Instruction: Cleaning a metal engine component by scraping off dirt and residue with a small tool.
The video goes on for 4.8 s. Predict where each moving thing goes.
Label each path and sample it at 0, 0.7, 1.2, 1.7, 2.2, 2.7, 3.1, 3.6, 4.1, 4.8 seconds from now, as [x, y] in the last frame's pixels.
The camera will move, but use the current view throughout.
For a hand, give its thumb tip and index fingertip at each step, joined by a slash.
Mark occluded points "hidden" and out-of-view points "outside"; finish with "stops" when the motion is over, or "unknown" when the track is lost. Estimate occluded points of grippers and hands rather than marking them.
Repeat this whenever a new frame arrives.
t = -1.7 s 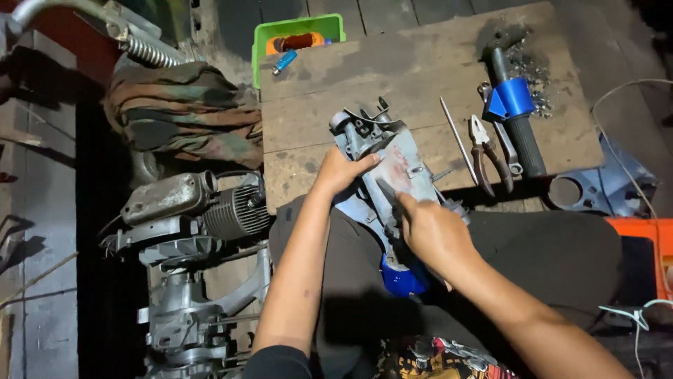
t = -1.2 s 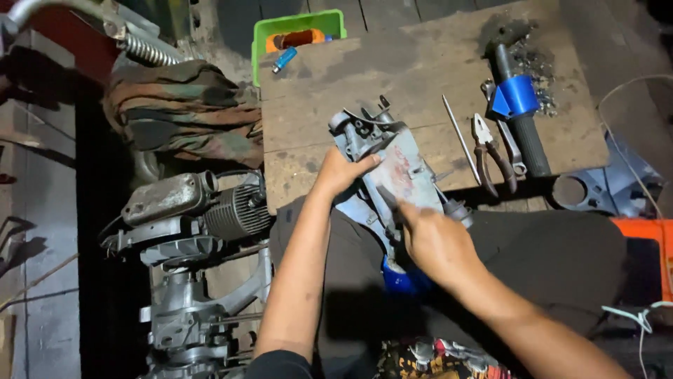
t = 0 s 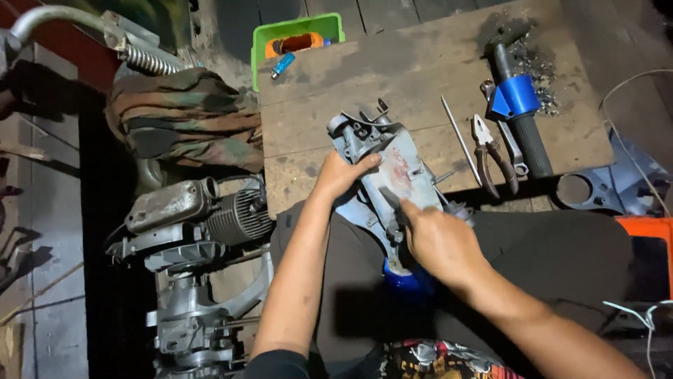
flat dark metal scraper: [395, 203] [402, 205] [401, 205] [403, 202] [405, 201] [406, 201] [412, 212] [415, 225] [403, 211] [395, 204]
left hand: [384, 155]/[361, 146] [386, 159]/[362, 146] [379, 161]/[371, 153] [382, 158]/[374, 147] [383, 157]/[372, 154] [383, 157]/[373, 150] [381, 155]/[368, 150] [382, 157]/[369, 151] [375, 156]/[366, 152] [382, 158]/[356, 147]
right hand: [417, 223]/[405, 207] [429, 234]/[413, 211] [424, 231]/[417, 213] [423, 232]/[417, 203] [415, 232]/[418, 203] [416, 230]/[418, 202] [432, 238]/[431, 205] [441, 254]/[426, 229] [420, 236]/[417, 218] [413, 230]/[410, 217]

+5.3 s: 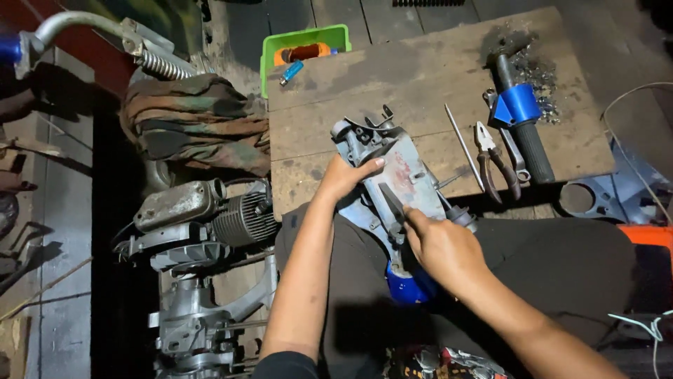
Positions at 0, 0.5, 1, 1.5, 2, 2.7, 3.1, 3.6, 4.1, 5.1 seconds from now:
flat dark metal scraper: [396, 205] [398, 213] [403, 205] [419, 219] [415, 208] [411, 215] [404, 210] [401, 216] [399, 216] [406, 218]
left hand: [387, 164]/[362, 153] [386, 163]/[365, 155] [386, 163]/[366, 155] [383, 168]/[369, 170] [390, 163]/[365, 157] stops
right hand: [413, 228]/[409, 215] [416, 238]/[414, 229] [425, 238]/[417, 213] [434, 260]/[433, 226] [426, 244]/[428, 225] [422, 249]/[427, 237] [424, 237]/[425, 228] [421, 240]/[422, 233] [417, 243]/[419, 233] [425, 239]/[427, 234]

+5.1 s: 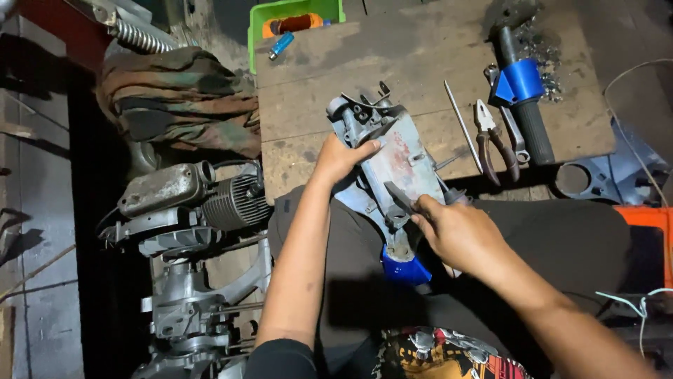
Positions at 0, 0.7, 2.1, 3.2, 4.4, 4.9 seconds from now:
right hand: [421, 222]/[424, 216] [414, 224]/[415, 218] [429, 233]/[413, 210] [434, 231]/[416, 210] [429, 230]/[413, 210] [426, 227]/[412, 205]

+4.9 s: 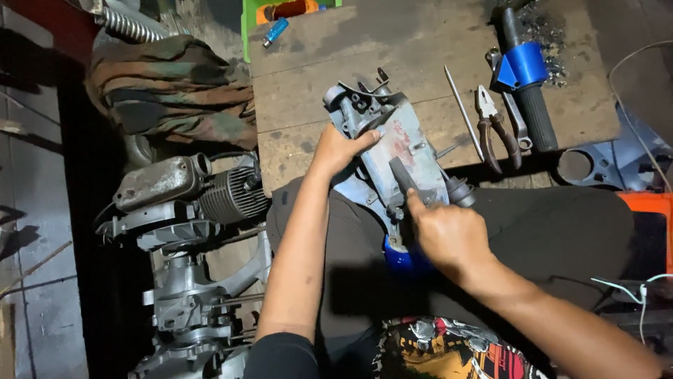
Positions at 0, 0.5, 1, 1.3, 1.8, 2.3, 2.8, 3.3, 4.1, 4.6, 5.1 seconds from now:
flat dark metal scraper: [404, 179] [404, 180] [402, 184] [403, 179] [402, 180] [396, 189] [409, 193] stops
right hand: [427, 216]/[413, 193] [426, 219]/[414, 196] [427, 223]/[411, 202] [425, 218]/[412, 196] [426, 218]/[411, 196] [417, 226]/[413, 212] [429, 213]/[431, 202] [429, 213]/[427, 207] [432, 222]/[429, 211] stops

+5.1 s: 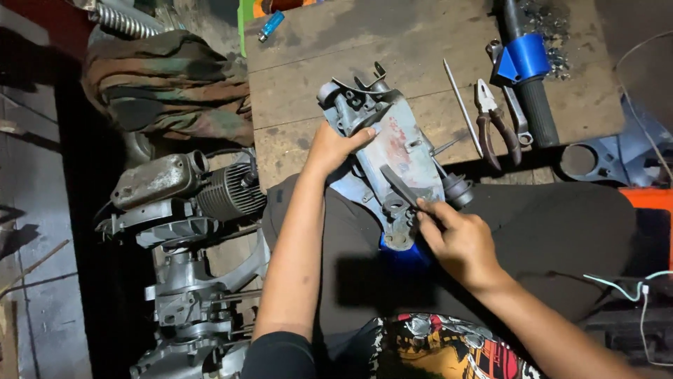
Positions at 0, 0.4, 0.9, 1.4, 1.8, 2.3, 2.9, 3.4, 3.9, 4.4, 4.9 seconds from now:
grey metal handlebar housing with blue end: [384, 164] [384, 164] [395, 154] [404, 152] [419, 154] [422, 156] [423, 159] [418, 165] [412, 162] [411, 168] [405, 176]
flat dark metal scraper: [403, 188] [404, 189] [411, 169] [438, 155] [454, 131] [443, 133] [450, 143] [450, 144] [440, 149] [442, 146] [433, 154]
left hand: [377, 133]/[353, 116] [378, 129]/[350, 115] [390, 113]/[362, 113] [406, 102]/[373, 114] [410, 101]/[378, 105] [411, 101]/[381, 109] [424, 99]/[388, 106] [424, 112]/[386, 114] [413, 105]/[367, 87] [400, 122]/[360, 99] [407, 132]/[366, 102]
right hand: [426, 216]/[425, 212] [423, 219]/[425, 214] [428, 202]/[433, 192] [458, 183]/[459, 170] [469, 148]/[469, 136] [465, 147]/[459, 140] [465, 159]/[462, 154] [465, 160]/[461, 156] [453, 174]/[454, 160] [464, 168]/[457, 151] [450, 175]/[449, 161]

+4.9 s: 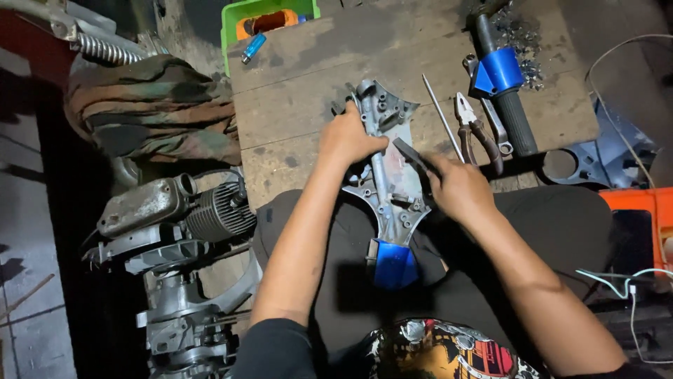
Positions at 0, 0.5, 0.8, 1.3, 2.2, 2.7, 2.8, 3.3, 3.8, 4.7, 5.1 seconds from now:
flat dark metal scraper: [413, 157] [410, 168] [412, 168] [408, 161] [410, 157] [410, 161] [411, 148] stops
right hand: [430, 176]/[429, 163] [433, 194]/[425, 179] [433, 189]/[425, 174] [423, 181]/[419, 172] [423, 170]/[420, 164] [423, 177]/[418, 168] [422, 166]/[419, 158] [422, 167]/[419, 158] [420, 158]/[420, 154] [417, 158]/[419, 151] [421, 161]/[419, 159]

